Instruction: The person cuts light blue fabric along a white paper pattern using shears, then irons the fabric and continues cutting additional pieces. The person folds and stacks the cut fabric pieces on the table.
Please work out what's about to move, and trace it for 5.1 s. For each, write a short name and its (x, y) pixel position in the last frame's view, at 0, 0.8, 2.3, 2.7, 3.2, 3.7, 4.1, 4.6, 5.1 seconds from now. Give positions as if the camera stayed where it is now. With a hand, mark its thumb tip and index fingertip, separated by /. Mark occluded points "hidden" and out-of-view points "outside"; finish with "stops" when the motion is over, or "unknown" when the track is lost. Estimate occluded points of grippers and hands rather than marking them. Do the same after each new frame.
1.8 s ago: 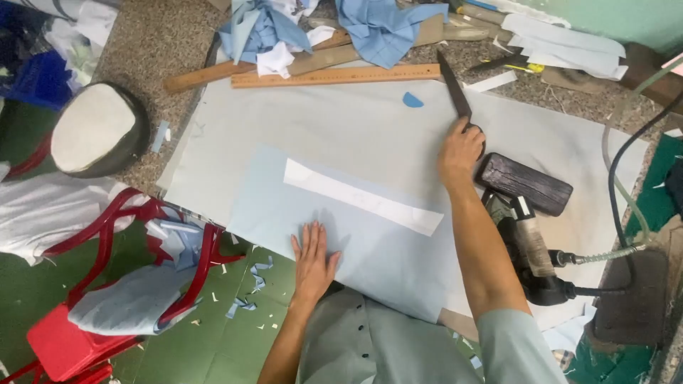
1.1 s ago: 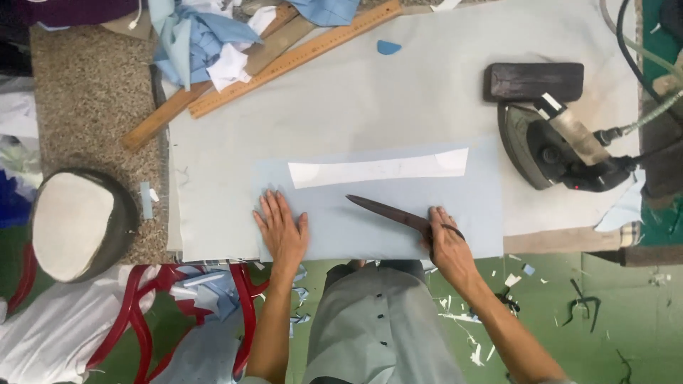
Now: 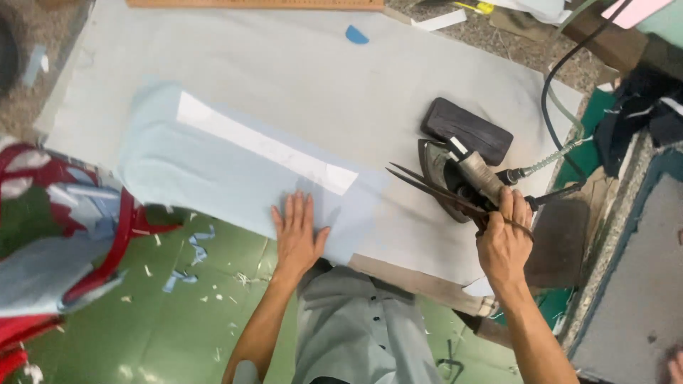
large dark tailor's shears: (459, 203) (450, 250) (403, 227) (385, 220) (385, 218) (359, 203) (362, 203) (331, 188) (331, 184)
light blue fabric sheet: (240, 187) (249, 201) (262, 192) (263, 195) (255, 191) (238, 187) (238, 187) (223, 181) (225, 180)
white collar pattern strip on blue backing: (265, 147) (279, 144) (297, 142) stops
left hand: (328, 227)/(309, 197) (368, 255)/(343, 236) (351, 221)/(314, 209) (350, 221)/(315, 209) (350, 223)/(313, 211) (316, 201)/(279, 190) (316, 201)/(279, 190) (292, 190)/(253, 179) (290, 190)/(252, 179)
right hand: (498, 213)/(495, 219) (480, 272)/(467, 266) (423, 245)/(423, 251) (404, 240)/(407, 245) (403, 235)/(405, 244) (376, 223)/(378, 226) (377, 223)/(387, 227) (344, 203)/(353, 214) (342, 204)/(357, 210)

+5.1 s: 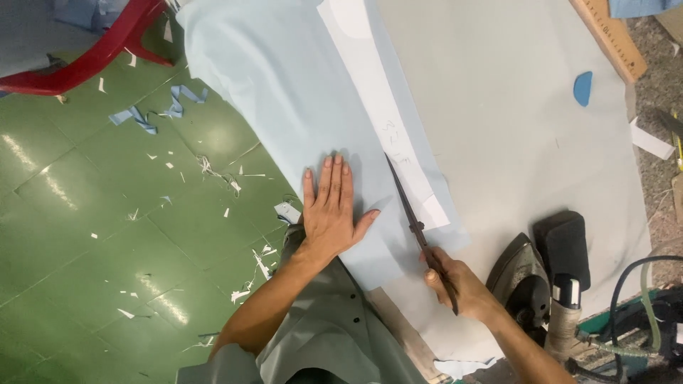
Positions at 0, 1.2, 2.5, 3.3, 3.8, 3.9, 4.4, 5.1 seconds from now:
large dark tailor's shears: (417, 227) (405, 182) (374, 115) (359, 85) (360, 95) (372, 127) (310, 153) (250, 20)
light blue fabric sheet: (315, 139) (304, 117) (316, 135) (313, 133) (318, 141) (323, 147) (321, 152) (326, 148)
left hand: (379, 208)/(347, 165) (363, 165)/(325, 114) (321, 67)/outside (321, 66)/outside (319, 66)/outside (316, 67)/outside (260, 14)/outside outside
right hand: (426, 273)/(419, 267) (419, 222)/(404, 223) (387, 148)/(382, 163) (371, 113)/(370, 140) (371, 127)/(369, 152) (387, 161)/(378, 186) (301, 196)/(275, 193) (204, 35)/(191, 50)

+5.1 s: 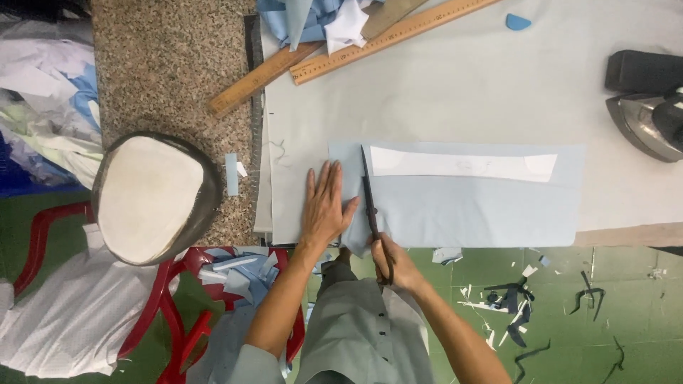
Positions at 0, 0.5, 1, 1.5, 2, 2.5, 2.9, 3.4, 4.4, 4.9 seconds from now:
large dark tailor's shears: (372, 212) (374, 206) (511, 260) (570, 252) (559, 216) (536, 206) (542, 206) (543, 192) (619, 198) (608, 193)
light blue fabric sheet: (454, 210) (457, 213) (466, 215) (475, 207) (480, 216) stops
white collar pattern strip on blue backing: (462, 165) (462, 165) (462, 165) (455, 150) (458, 147) (451, 147) (455, 145) (454, 145) (514, 112) (454, 153)
left hand: (359, 197)/(340, 164) (361, 197)/(343, 165) (379, 195)/(359, 167) (449, 175)/(431, 141) (539, 158)/(551, 147) (536, 162)/(545, 158) (541, 160)/(547, 157) (540, 162)/(547, 157) (569, 118)/(563, 136) (471, 122)/(450, 118)
right hand: (376, 240)/(366, 250) (376, 232)/(372, 250) (519, 302)/(487, 291) (592, 290)/(551, 284) (583, 244)/(530, 245) (542, 228)/(513, 232) (549, 227)/(522, 238) (549, 214)/(519, 223) (631, 238)/(614, 218) (622, 234)/(602, 216)

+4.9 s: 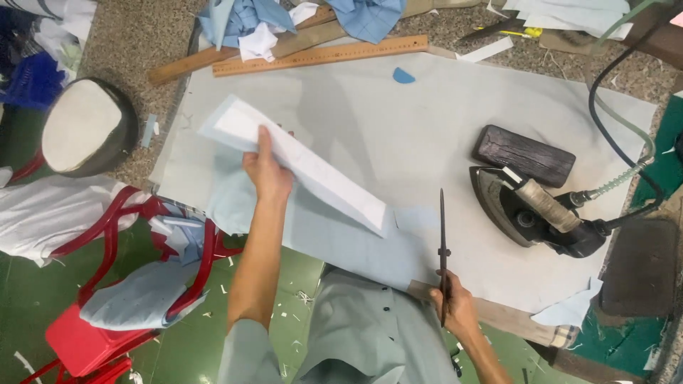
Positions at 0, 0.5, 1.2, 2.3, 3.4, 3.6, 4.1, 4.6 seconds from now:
large dark tailor's shears: (443, 253) (432, 266) (416, 281) (388, 239) (364, 214) (355, 203) (338, 189) (320, 171)
white collar pattern strip on blue backing: (299, 165) (316, 152) (322, 158) (318, 151) stops
thin light blue fabric trimming: hidden hidden hidden hidden (337, 199) (336, 196) (331, 191) (327, 185)
left hand: (263, 129)/(264, 125) (366, 213)/(354, 185) (353, 244)/(355, 241) (352, 208)/(356, 211) stops
right hand: (433, 291)/(438, 274) (430, 306)/(433, 293) (434, 310)/(434, 321) (398, 264)/(401, 267) (370, 225)/(384, 246) (361, 215)/(374, 236) (345, 200)/(361, 220) (325, 175)/(347, 202)

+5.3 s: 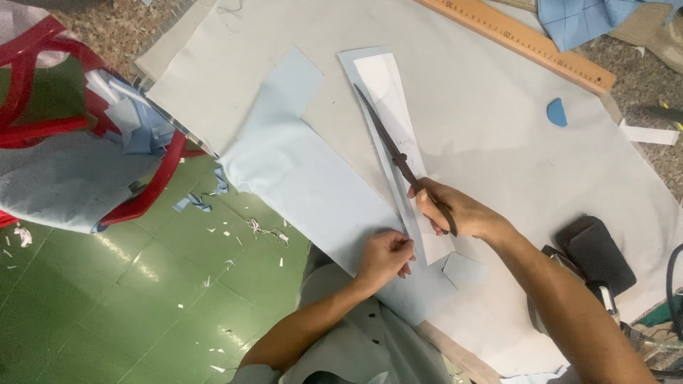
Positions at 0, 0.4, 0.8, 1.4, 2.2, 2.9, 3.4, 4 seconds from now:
large dark tailor's shears: (399, 159) (393, 149) (461, 239) (421, 337) (397, 312) (403, 301) (409, 291) (496, 228)
white collar pattern strip on blue backing: (407, 156) (409, 156) (415, 169) (423, 180) (427, 173) (432, 176) (437, 181) (438, 188)
thin light blue fabric trimming: (391, 187) (388, 181) (370, 138) stops
left hand: (413, 246)/(412, 246) (411, 245)/(411, 244) (254, 214)/(232, 199) (429, 267)/(452, 237) (441, 256)/(444, 258) (438, 258)/(440, 261) (439, 265)/(441, 267) (445, 267)/(447, 264)
right hand: (417, 185)/(420, 210) (403, 181)/(411, 191) (469, 290)/(454, 275) (414, 383)/(388, 368) (384, 351)/(362, 315) (386, 329)/(363, 314) (388, 316)/(373, 307) (477, 266)/(504, 245)

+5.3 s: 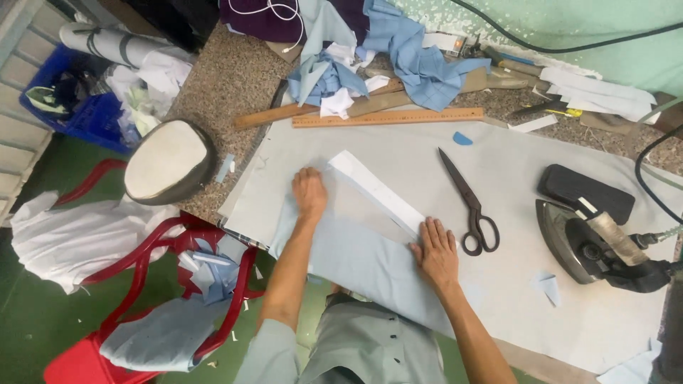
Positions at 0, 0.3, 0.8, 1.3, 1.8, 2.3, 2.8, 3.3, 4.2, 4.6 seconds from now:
large dark tailor's shears: (472, 202) (472, 202) (472, 202) (472, 202) (472, 202) (486, 190) (506, 182) stops
light blue fabric sheet: (357, 259) (357, 259) (373, 267) (380, 266) (380, 266) (380, 266) (377, 268) (413, 283) (420, 251) (491, 138)
white collar pattern strip on blue backing: (384, 197) (383, 198) (394, 202) (400, 200) (375, 168) (352, 143) stops
steam iron: (592, 245) (592, 245) (592, 245) (592, 245) (617, 228) (610, 226) stops
thin light blue fabric trimming: (307, 177) (267, 196) (280, 196) (280, 196) (280, 196) (280, 196) (280, 196) hidden hidden hidden
left hand: (318, 174)/(316, 176) (248, 168)/(245, 170) (382, 264)/(380, 240) (428, 253)/(424, 223) (411, 201)/(397, 175) (388, 214)/(383, 190) (346, 237)/(347, 211) (308, 209)/(314, 207) (344, 235)/(350, 206) (345, 80)/(352, 81)
right hand: (411, 243)/(422, 223) (409, 243)/(422, 224) (457, 248)/(479, 232) (559, 284)/(580, 273) (610, 206)/(624, 197) (467, 222)/(479, 204) (442, 291)/(452, 278) (527, 289)/(533, 285) (529, 325)/(520, 315) (649, 225)/(649, 210)

